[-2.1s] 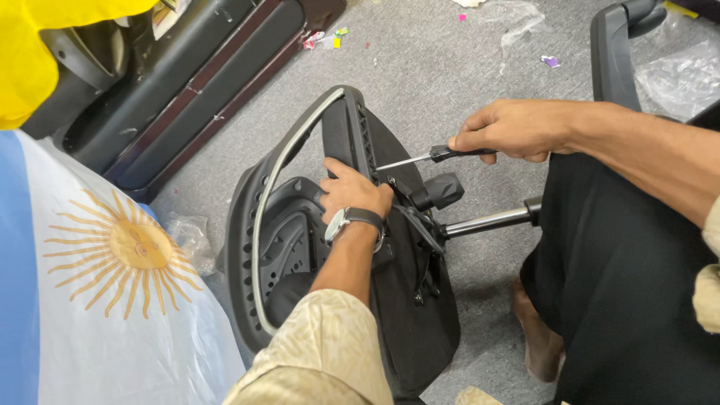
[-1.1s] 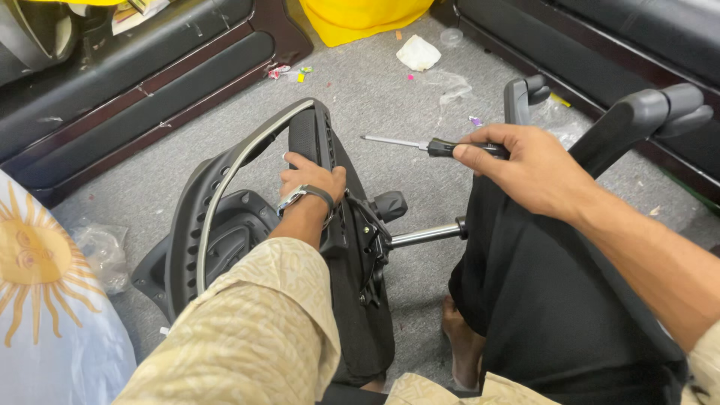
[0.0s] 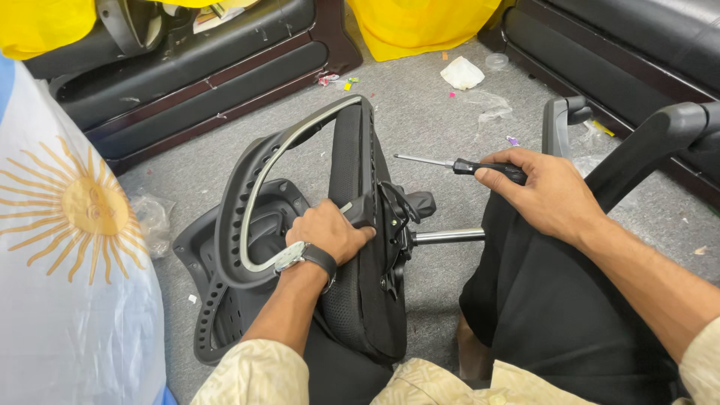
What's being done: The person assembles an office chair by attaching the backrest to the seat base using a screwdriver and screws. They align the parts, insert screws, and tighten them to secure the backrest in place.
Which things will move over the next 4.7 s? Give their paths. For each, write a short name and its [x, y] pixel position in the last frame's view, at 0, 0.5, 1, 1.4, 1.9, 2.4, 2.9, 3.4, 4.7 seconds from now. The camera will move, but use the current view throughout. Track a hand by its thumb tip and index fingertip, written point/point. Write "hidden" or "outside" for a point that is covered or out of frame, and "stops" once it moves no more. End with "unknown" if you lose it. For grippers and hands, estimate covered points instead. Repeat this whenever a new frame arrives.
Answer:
black-handled screwdriver: [461, 166] [472, 157] [475, 190] [437, 220] [484, 228] [719, 288] outside outside outside
black office chair: [354, 234] [351, 236] [353, 234] [355, 237] [362, 232] [352, 210] stops
left hand: [375, 232]/[332, 218] [366, 233]/[334, 221] [365, 231]/[337, 219] [370, 230]/[338, 216] [385, 229]/[333, 187] outside outside outside outside
right hand: [481, 177]/[485, 166] [495, 168]/[497, 162] [502, 207]/[497, 204] [461, 229]/[448, 238] [523, 245]/[505, 251] outside/[712, 325] outside outside outside

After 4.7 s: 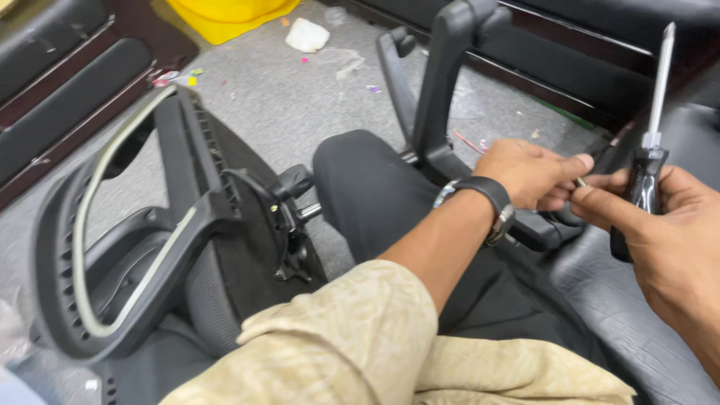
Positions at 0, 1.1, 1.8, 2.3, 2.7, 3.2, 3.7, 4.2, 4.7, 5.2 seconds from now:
black-handled screwdriver: [650, 155] [305, 188] [313, 192] [299, 185] [291, 174] [292, 166] [292, 166] [294, 169] [286, 173] [289, 178]
black office chair: [231, 234] [231, 234] [244, 241] [250, 235] [252, 224] stops
silver screw: [581, 183] [280, 225] [280, 230] [263, 221] [253, 208] stops
left hand: [586, 160]/[572, 175] [269, 222]/[269, 220] [243, 198]/[244, 183] [225, 177]/[216, 167] [252, 223]/[170, 174] [245, 235]/[189, 172] [241, 221]/[196, 202] [248, 224]/[204, 206] [242, 227]/[199, 210] [240, 222]/[195, 203]
right hand: [590, 193]/[611, 182] [282, 220]/[296, 212] [292, 225]/[305, 214] [274, 213]/[287, 203] [264, 205]/[277, 195] [263, 203]/[278, 185] [263, 203]/[281, 188] [258, 202]/[275, 194] stops

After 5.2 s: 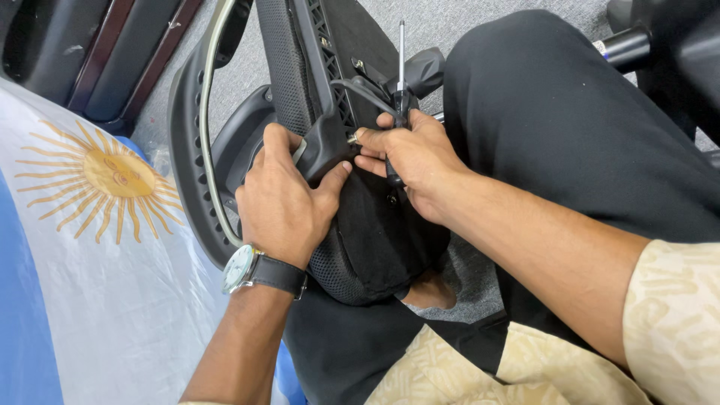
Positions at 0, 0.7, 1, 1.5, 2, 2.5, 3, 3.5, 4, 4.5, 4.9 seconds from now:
black-handled screwdriver: [402, 101] [397, 104] [396, 111] [398, 115] [396, 119] [399, 113] [399, 118] [400, 121] [406, 125] [399, 117] [402, 116]
left hand: [344, 165]/[293, 144] [347, 165]/[297, 132] [346, 168]/[296, 133] [346, 169]/[299, 138] [337, 54]/[275, 43] [333, 31]/[264, 32] [339, 45]/[266, 33] [337, 36]/[253, 28] [335, 36]/[267, 26] [333, 38]/[273, 30] [336, 36]/[263, 23]
right hand: [361, 134]/[379, 126] [357, 138]/[377, 127] [356, 142]/[373, 136] [353, 141]/[368, 143] [355, 143]/[372, 138] [357, 141]/[375, 132] [356, 144]/[376, 145] [357, 146]/[373, 153] [353, 144]/[365, 141] stops

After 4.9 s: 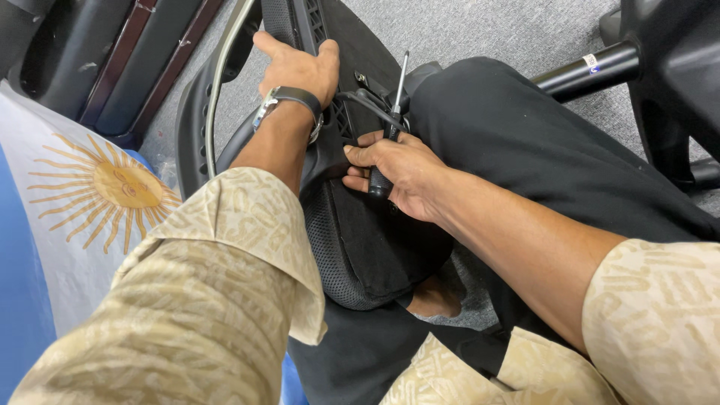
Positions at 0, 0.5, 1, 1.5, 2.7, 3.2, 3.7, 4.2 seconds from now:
black-handled screwdriver: [394, 124] [396, 120] [398, 121] [392, 120] [399, 128] [396, 128] [407, 131] [437, 142]
left hand: [329, 50]/[259, 39] [333, 53]/[259, 38] [331, 49]/[273, 51] [329, 53]/[271, 49] [325, 52]/[262, 51] [328, 58]/[271, 60] [330, 58]/[272, 63] [327, 60]/[265, 63]
right hand: [348, 150]/[357, 146] [351, 147]/[359, 142] [352, 143]/[358, 143] [348, 148]/[352, 145] [358, 150]/[359, 149] [357, 150]/[354, 151] [368, 161]/[371, 157] [412, 167]/[417, 176]

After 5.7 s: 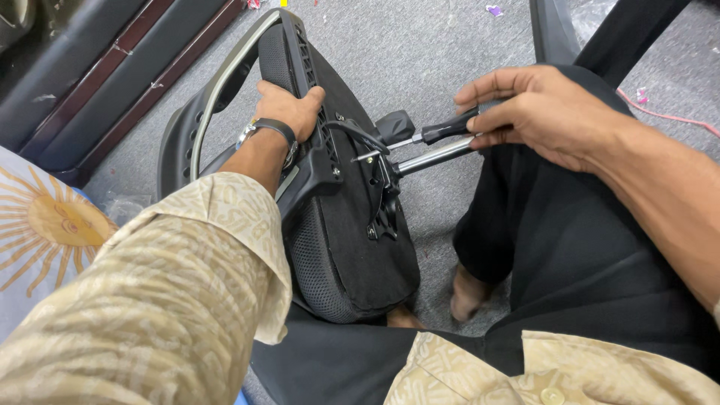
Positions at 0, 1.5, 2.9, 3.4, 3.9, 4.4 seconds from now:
black-handled screwdriver: [430, 134] [414, 136] [407, 133] stops
right hand: [476, 121]/[461, 106] [447, 123]/[438, 114] [444, 127]/[435, 102] [449, 132]/[444, 108] [440, 129]/[434, 103] [445, 113]/[432, 92]

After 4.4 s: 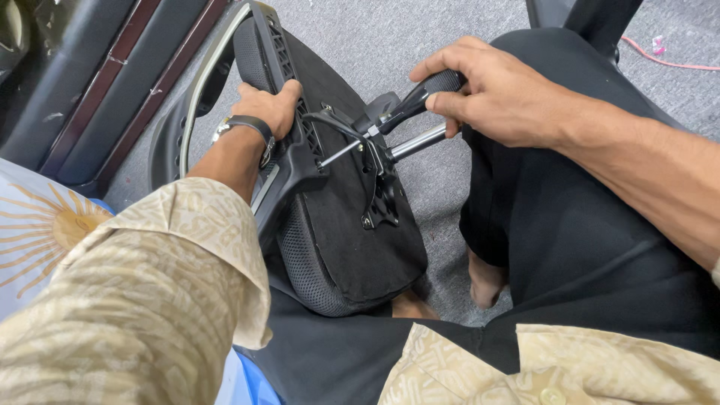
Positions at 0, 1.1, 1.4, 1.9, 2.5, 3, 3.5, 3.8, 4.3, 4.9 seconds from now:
right hand: [421, 100]/[408, 80] [428, 118]/[416, 87] [435, 89]/[439, 84] [420, 120]/[410, 102] [437, 141]/[418, 103] [438, 112]/[439, 95] [431, 126]/[417, 90] [423, 104]/[423, 87] [428, 126]/[412, 89] [437, 138]/[430, 100]

